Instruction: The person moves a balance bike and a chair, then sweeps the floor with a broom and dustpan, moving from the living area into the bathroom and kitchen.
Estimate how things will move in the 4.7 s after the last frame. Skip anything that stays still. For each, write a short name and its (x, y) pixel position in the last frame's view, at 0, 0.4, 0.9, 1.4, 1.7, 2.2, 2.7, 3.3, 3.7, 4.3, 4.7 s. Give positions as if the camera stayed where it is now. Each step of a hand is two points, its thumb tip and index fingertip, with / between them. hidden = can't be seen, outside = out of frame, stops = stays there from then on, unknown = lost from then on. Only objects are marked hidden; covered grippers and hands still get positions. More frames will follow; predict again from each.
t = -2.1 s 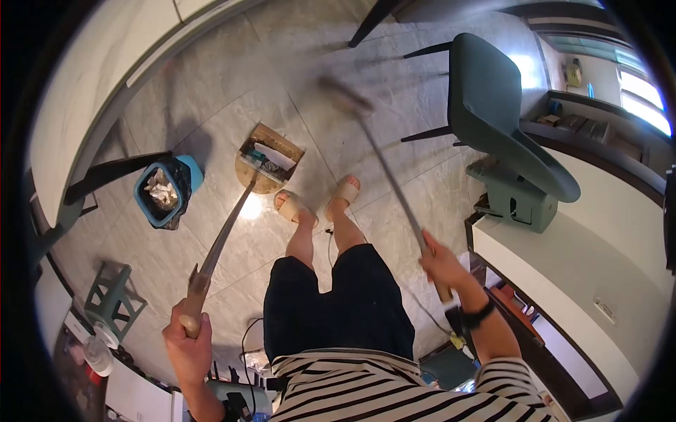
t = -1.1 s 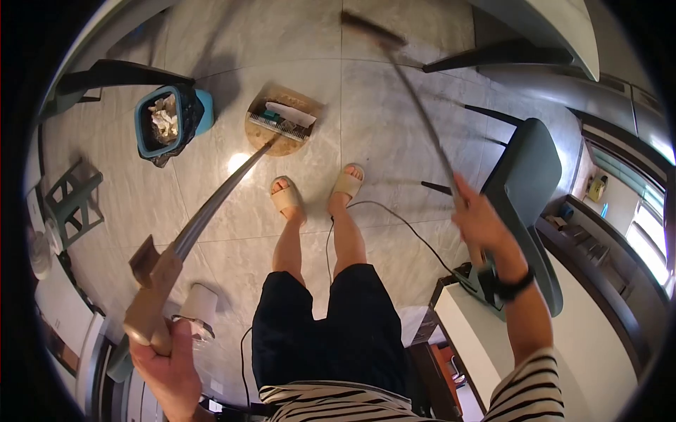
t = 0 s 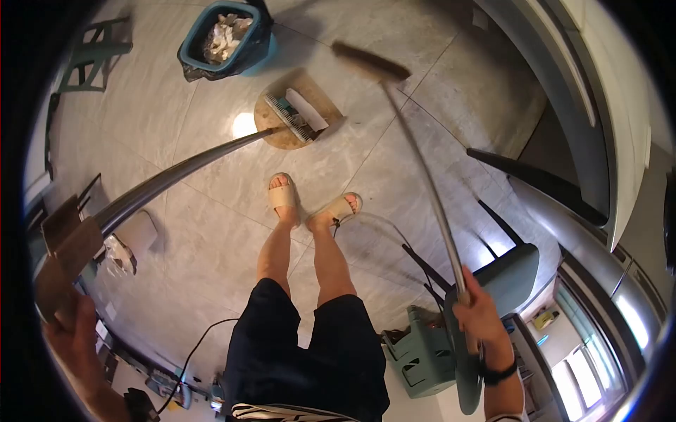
long-handled broom: (425, 171) (456, 118) (492, 86) (460, 126) (513, 110) (471, 120) (498, 109) (456, 82) (401, 170) (384, 214) (418, 207)
tan long-handled dustpan: (289, 120) (250, 115) (256, 110) (259, 105) (259, 105) (269, 104) (267, 104) (277, 111) (269, 104) (247, 115) (236, 125)
white paper scrap: (481, 19) (481, 19) (481, 19) (481, 19) (481, 19) (420, 14) (433, 14) (395, 14) (327, 76) (304, 89) (294, 109)
left hand: (78, 298)/(67, 279) (83, 290)/(52, 243) (81, 316)/(51, 278) (77, 317)/(52, 285) (82, 298)/(61, 272) (87, 295)/(71, 278) (86, 289)/(75, 281) (96, 320)/(86, 303) (95, 304)/(72, 246) (95, 297)/(78, 244) (99, 303)/(81, 248)
right hand: (457, 310)/(464, 270) (480, 274)/(495, 244) (494, 133)/(495, 119) (504, 291)/(519, 262) (507, 170)/(514, 161) (491, 233)/(499, 207) (506, 220)/(517, 201) (485, 184)/(491, 149) (463, 334)/(466, 294) (412, 365)/(424, 323) (432, 372)/(443, 333)

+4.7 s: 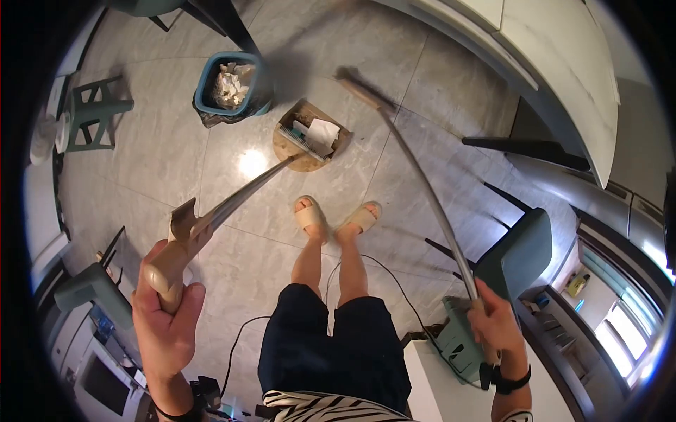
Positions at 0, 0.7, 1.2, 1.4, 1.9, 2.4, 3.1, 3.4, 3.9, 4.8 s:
long-handled broom: (427, 188) (475, 179) (423, 236) (426, 242) (401, 254) (469, 218) (432, 246) (476, 277) (464, 270) (432, 314)
tan long-handled dustpan: (302, 146) (348, 167) (368, 173) (368, 173) (367, 176) (384, 169) (430, 173) (438, 180) (451, 209) (402, 268)
white paper scrap: (323, 134) (353, 160) (365, 164) (368, 162) (370, 163) (371, 163) (399, 168) (409, 170) (421, 186) (378, 232)
left hand: (192, 291)/(173, 249) (202, 314)/(188, 259) (223, 309)/(206, 257) (217, 306)/(199, 255) (206, 300)/(187, 249) (204, 296)/(201, 244) (272, 230)/(274, 175) (279, 232)/(280, 180) (310, 233)/(311, 188) (265, 297)/(284, 242)
right hand: (471, 315)/(472, 283) (490, 280)/(497, 254) (466, 343)/(465, 312) (464, 359)/(467, 331) (431, 364)/(435, 340) (465, 316)/(471, 295) (449, 368)/(446, 340) (452, 381)/(456, 359) (435, 339)/(443, 316) (411, 360)/(410, 341)

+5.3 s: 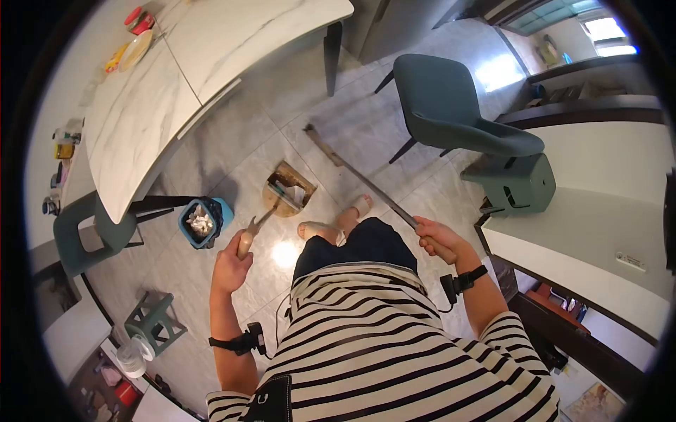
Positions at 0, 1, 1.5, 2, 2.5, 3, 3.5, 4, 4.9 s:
long-handled broom: (375, 189) (459, 226) (478, 184) (470, 229) (499, 239) (449, 280) (473, 264) (443, 284) (408, 305)
tan long-handled dustpan: (284, 196) (336, 194) (415, 207) (443, 224) (430, 250) (421, 284) (400, 300) (388, 302) (352, 339)
white paper scrap: (297, 194) (347, 193) (426, 203) (451, 222) (439, 248) (429, 281) (410, 295) (398, 295) (359, 332)
left hand: (249, 254)/(243, 229) (283, 254)/(280, 229) (363, 262)/(353, 249) (404, 278)/(394, 263) (380, 310)/(372, 294) (387, 313)/(381, 293) (359, 340)/(349, 325) (346, 355)/(336, 343) (335, 389)/(325, 383)
right hand: (418, 231)/(413, 219) (473, 272)/(471, 260) (484, 205)/(480, 197) (483, 278)/(481, 268) (501, 274)/(499, 267) (475, 312)/(470, 299) (476, 298)/(476, 285) (483, 311)/(477, 296) (459, 321)/(451, 305)

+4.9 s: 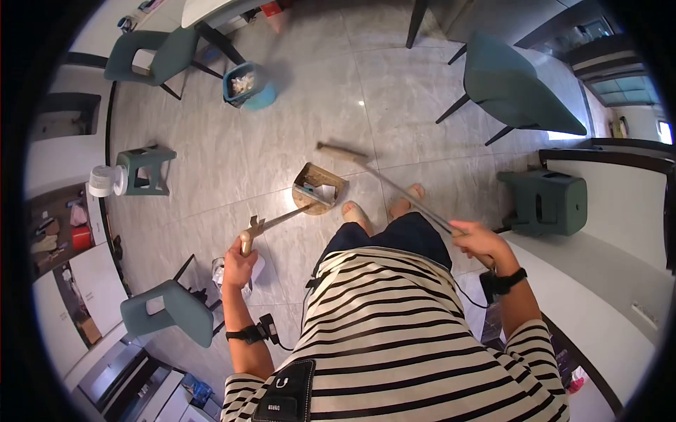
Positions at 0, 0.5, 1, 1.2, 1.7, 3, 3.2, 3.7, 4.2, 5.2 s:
long-handled broom: (399, 190) (441, 195) (440, 221) (486, 233) (531, 239) (519, 234) (523, 234) (496, 210) (529, 198) (578, 136)
tan long-handled dustpan: (315, 196) (343, 189) (369, 186) (398, 172) (484, 191) (498, 179) (492, 174) (480, 166) (465, 142) (460, 99)
white paper scrap: (327, 192) (356, 192) (378, 192) (405, 179) (491, 198) (504, 185) (498, 182) (485, 167) (472, 152) hidden
left hand: (254, 253)/(250, 238) (282, 223)/(286, 199) (296, 208)/(306, 183) (326, 188)/(337, 166) (438, 176)/(438, 163) (461, 157)/(464, 141) (440, 145)/(443, 131) (434, 143)/(446, 132) (388, 132)/(392, 121) (416, 115)/(405, 109)
right hand: (455, 242)/(450, 223) (441, 244)/(443, 227) (455, 300)/(458, 283) (477, 295)/(483, 284) (517, 262)/(515, 261) (529, 279)/(525, 269) (521, 285)/(518, 277) (508, 265)/(498, 258) (535, 246)/(530, 241) (583, 151)/(580, 153)

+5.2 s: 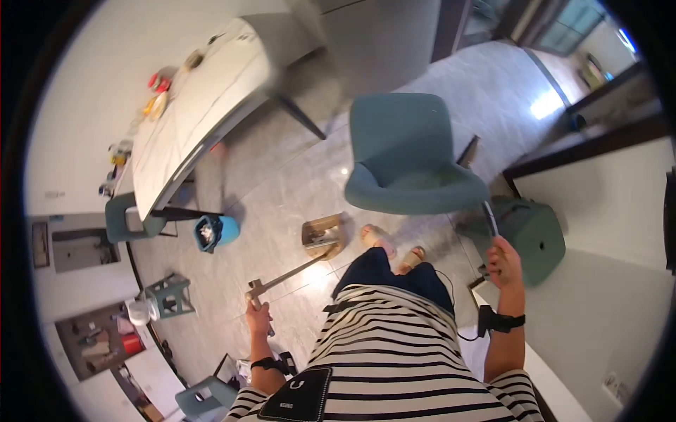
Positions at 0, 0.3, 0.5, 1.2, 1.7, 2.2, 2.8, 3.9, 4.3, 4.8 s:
long-handled broom: (489, 213) (459, 166) (435, 143) (448, 151) (456, 156) (444, 151) (351, 142) (299, 122) (315, 88) (307, 51)
tan long-handled dustpan: (323, 241) (327, 249) (329, 261) (331, 265) (323, 259) stops
green dining chair: (407, 164) (405, 166) (405, 166) (408, 167) (407, 162) (394, 163) (327, 180) (248, 181) (253, 175) (253, 175)
left hand: (266, 304)/(261, 299) (270, 325)/(264, 320) (276, 343)/(269, 338) (268, 339)/(247, 337) (358, 181)/(366, 196) (337, 193)/(338, 198) (270, 238)/(278, 237) (208, 235)/(213, 232) (227, 261)/(235, 263) (317, 289)/(318, 293)
right hand: (497, 237)/(496, 237) (499, 191)/(491, 203) (495, 179)/(490, 193) (483, 184)/(483, 192) (470, 186)/(472, 189) (460, 186)/(462, 184) (371, 180)/(382, 176) (314, 153)/(321, 151) (337, 116)/(336, 108) (324, 62)/(322, 59)

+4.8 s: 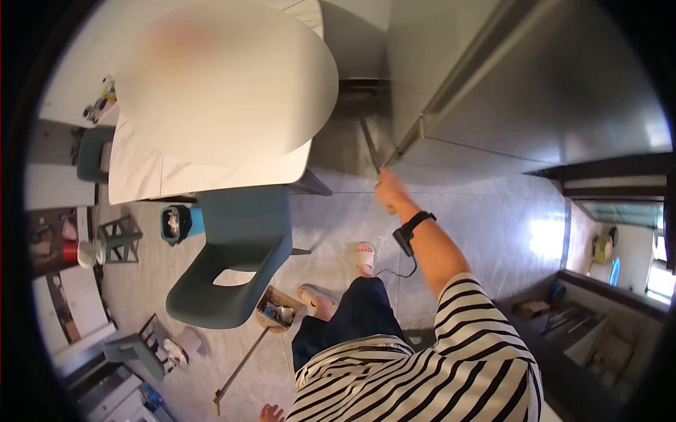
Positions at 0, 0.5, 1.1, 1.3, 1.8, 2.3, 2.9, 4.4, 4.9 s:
long-handled broom: (371, 146) (367, 142) (378, 253) (382, 303) (378, 343) (377, 332) (444, 343) (468, 298) (493, 312)
tan long-handled dustpan: (277, 312) (277, 312) (277, 312) (277, 312) (276, 317) (284, 317) (333, 282) (381, 220) (404, 224)
white paper scrap: hidden hidden hidden hidden hidden hidden hidden (451, 246) (480, 252)
left hand: (270, 404)/(268, 400) outside (214, 414)/(197, 415) (218, 402)/(199, 398) (226, 398)/(219, 393) (240, 410)/(231, 404) (266, 391)/(256, 382) (380, 215)/(380, 196) (459, 213)/(457, 197)
right hand: (380, 183)/(381, 170) (377, 175)/(377, 163) (400, 305)/(401, 287) (404, 350)/(406, 333) (399, 398)/(402, 384) (407, 369)/(408, 365) (457, 386)/(458, 386) (449, 350)/(443, 354) (467, 346)/(471, 344)

